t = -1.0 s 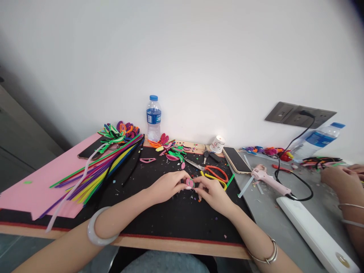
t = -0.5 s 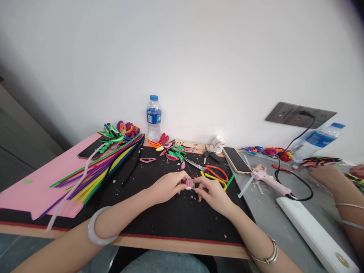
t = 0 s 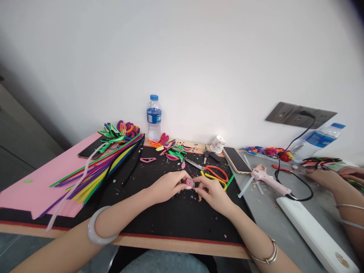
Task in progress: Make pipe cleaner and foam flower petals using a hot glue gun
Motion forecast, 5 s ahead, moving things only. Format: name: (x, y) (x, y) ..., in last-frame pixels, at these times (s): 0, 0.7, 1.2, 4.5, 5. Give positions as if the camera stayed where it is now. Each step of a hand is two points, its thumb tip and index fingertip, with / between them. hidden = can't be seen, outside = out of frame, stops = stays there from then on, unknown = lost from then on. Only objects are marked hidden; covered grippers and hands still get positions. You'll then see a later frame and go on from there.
left hand: (189, 186)/(191, 184) (189, 185)/(193, 181) (188, 185)/(192, 174) (125, 141)/(123, 148) (125, 143)/(126, 145)
right hand: (195, 188)/(192, 185) (195, 187)/(192, 184) (195, 186)/(193, 182) (203, 180)/(207, 190) (204, 179)/(207, 189)

